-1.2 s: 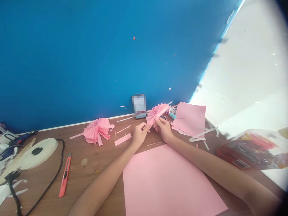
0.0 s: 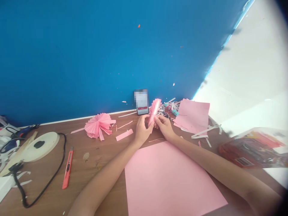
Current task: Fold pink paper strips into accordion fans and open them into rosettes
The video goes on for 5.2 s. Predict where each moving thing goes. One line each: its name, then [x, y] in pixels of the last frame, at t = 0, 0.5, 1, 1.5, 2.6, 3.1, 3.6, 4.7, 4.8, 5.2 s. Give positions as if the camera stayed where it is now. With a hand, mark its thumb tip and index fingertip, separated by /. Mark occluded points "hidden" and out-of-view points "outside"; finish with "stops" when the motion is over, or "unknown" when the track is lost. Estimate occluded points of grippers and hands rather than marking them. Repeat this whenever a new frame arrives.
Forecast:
pink pleated paper fan: [154, 110] [154, 110] [157, 111] [154, 118] [148, 130] [146, 129] stops
right hand: [156, 118]/[155, 123] [156, 119]/[155, 118] [155, 120]/[155, 122] [158, 122]/[157, 121] [156, 122]/[151, 125] [155, 122]/[150, 123] [155, 122]/[150, 123] [155, 121]/[149, 121] stops

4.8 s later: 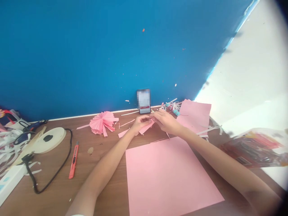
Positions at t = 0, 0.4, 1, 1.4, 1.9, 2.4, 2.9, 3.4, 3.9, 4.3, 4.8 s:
right hand: [157, 119]/[150, 119] [157, 120]/[151, 119] [157, 120]/[151, 118] [157, 119]/[150, 117] [157, 119]/[149, 116] [156, 119]/[148, 115] [158, 120]/[147, 116] [157, 119]/[148, 113] [157, 119]/[148, 114] [157, 120]/[147, 115] [156, 119]/[153, 121]

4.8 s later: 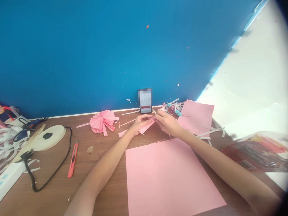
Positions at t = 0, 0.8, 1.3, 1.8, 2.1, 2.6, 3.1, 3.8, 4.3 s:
pink pleated paper fan: [148, 125] [148, 125] [148, 125] [148, 125] [148, 126] [150, 126] [150, 127] [154, 119] [156, 116]
right hand: [157, 119]/[154, 121] [158, 120]/[150, 116] [158, 119]/[150, 113] [158, 120]/[150, 113] [157, 118]/[153, 112] [157, 119]/[155, 112] [160, 120]/[156, 113] [160, 122]/[156, 114] [159, 123]/[159, 108]

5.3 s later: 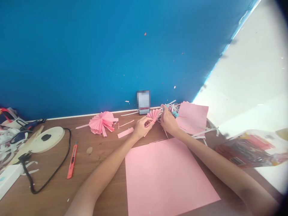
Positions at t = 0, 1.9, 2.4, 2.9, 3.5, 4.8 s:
pink pleated paper fan: [153, 117] hidden [155, 119] [148, 122] [151, 125] [150, 124]
short flat pink paper strip: [126, 133] [126, 133] [131, 125] [138, 114] [151, 113] [153, 110]
right hand: [164, 116]/[163, 105] [136, 132]/[133, 133] unknown

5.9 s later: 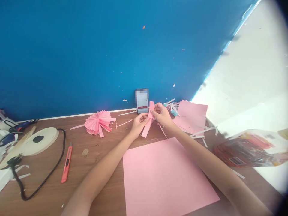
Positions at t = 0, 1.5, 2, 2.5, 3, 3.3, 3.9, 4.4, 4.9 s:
pink pleated paper fan: [148, 123] [150, 121] [149, 122] [149, 122] [149, 123] [151, 122] [150, 105] [147, 103] [146, 104]
left hand: [150, 118]/[150, 114] [150, 118]/[148, 119] [151, 118]/[148, 119] [150, 118]/[148, 119] [150, 117]/[147, 120] [150, 118]/[147, 119] [146, 116]/[143, 112] [144, 115]/[143, 115] [143, 115]/[143, 113]
right hand: [151, 110]/[153, 110] [151, 111]/[152, 106] [151, 111]/[151, 106] [151, 111]/[152, 103] [150, 112]/[150, 105] [149, 113]/[148, 108] [160, 107]/[162, 107] [161, 103]/[160, 104] [152, 113]/[153, 107]

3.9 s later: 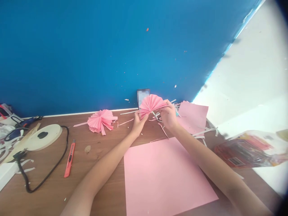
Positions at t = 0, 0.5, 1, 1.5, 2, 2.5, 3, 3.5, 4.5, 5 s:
pink pleated paper fan: [152, 104] [148, 103] [147, 103] [148, 105] [150, 104] [151, 104] [153, 105] [152, 108] [154, 115] [155, 117]
left hand: [147, 115]/[144, 112] [145, 114]/[144, 114] [145, 114]/[144, 112] [147, 115]/[145, 111] [147, 115]/[148, 114] [148, 115]/[150, 121] [148, 115]/[150, 121] [149, 117]/[148, 118] [146, 120]/[147, 117] [147, 119]/[150, 115]
right hand: [161, 106]/[163, 107] [163, 103]/[161, 104] [153, 112]/[154, 107] [150, 116]/[150, 111] [150, 115]/[151, 109] [151, 115]/[151, 111] [151, 117]/[151, 114] [155, 113]/[152, 109] [160, 105]/[158, 103] [161, 108]/[159, 104]

